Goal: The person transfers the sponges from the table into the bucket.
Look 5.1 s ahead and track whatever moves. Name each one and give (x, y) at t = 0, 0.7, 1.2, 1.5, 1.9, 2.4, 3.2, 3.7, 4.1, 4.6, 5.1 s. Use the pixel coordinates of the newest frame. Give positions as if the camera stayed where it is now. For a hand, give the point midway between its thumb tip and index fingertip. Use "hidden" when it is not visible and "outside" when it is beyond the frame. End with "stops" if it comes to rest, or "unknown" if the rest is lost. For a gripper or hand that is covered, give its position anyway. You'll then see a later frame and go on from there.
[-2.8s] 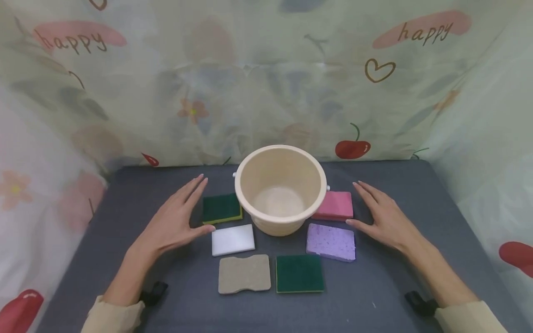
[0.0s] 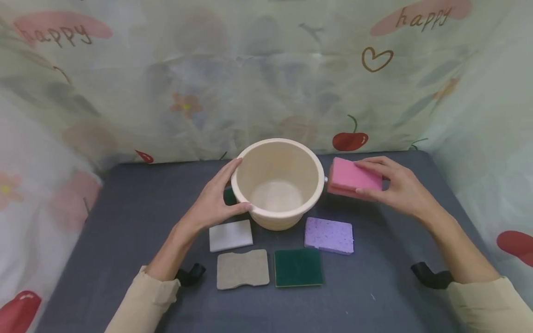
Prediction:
pink sponge: (355, 177) (353, 157) (330, 149) (315, 146) (295, 148) (282, 158) (274, 170) (271, 173) (272, 174) (274, 181) (286, 194)
right hand: (353, 178) (351, 159) (328, 151) (314, 145) (294, 151) (282, 158) (274, 168) (272, 170) (274, 173) (276, 174) (273, 169)

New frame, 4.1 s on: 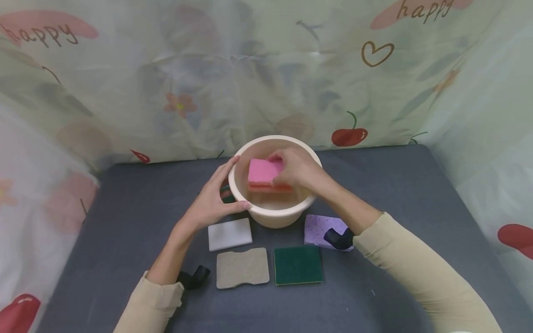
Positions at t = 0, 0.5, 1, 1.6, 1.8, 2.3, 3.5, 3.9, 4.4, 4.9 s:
pink sponge: (269, 174) (272, 181) (283, 195) stops
right hand: (271, 172) (273, 173) (270, 169) (280, 164) (288, 164) (311, 172) (337, 205) (339, 212) (336, 222) (331, 229)

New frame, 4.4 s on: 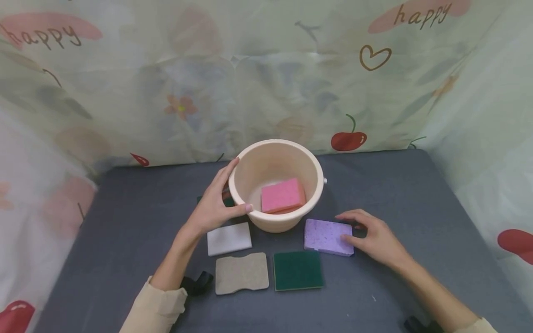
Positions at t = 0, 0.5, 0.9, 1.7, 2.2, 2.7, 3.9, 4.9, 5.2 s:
purple sponge: (329, 237) (329, 237) (329, 236) (340, 223) (346, 227) (343, 216) (310, 175) (283, 177) (279, 180)
right hand: (335, 225) (330, 232) (327, 233) (339, 222) (346, 224) (344, 216) (314, 177) (284, 178) (280, 179)

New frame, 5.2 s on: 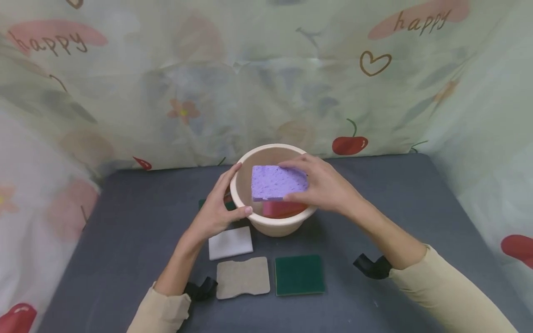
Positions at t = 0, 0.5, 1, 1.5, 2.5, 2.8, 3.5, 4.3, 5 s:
purple sponge: (280, 183) (275, 192) (269, 192) (275, 198) (277, 202) stops
right hand: (281, 182) (276, 189) (272, 192) (275, 198) (281, 192) (286, 193) (304, 223) (307, 255) (304, 273)

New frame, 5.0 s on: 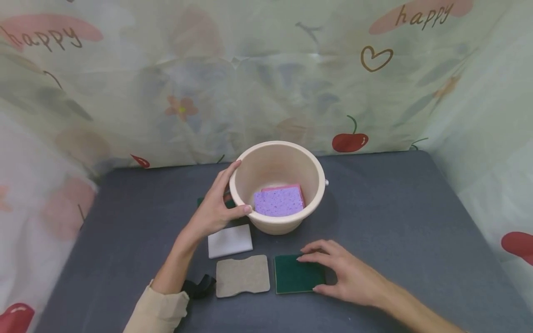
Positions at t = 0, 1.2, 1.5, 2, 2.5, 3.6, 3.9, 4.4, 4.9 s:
green and yellow scouring sponge: (300, 274) (295, 269) (296, 271) (297, 267) (299, 266) (302, 210) (297, 197) (290, 182) (278, 175)
right hand: (304, 272) (295, 273) (296, 270) (298, 265) (303, 263) (307, 213) (302, 200) (294, 183) (283, 176)

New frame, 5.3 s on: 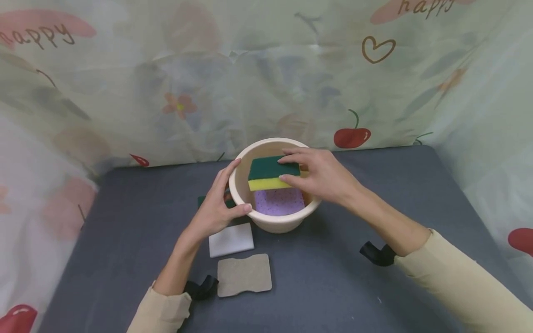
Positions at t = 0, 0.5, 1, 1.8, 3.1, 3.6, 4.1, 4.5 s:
left hand: (248, 179) (247, 180) (249, 179) (248, 179) (225, 195) (215, 199) (219, 203) (221, 204)
right hand: (279, 172) (275, 170) (274, 167) (282, 169) (316, 166) (317, 172) stops

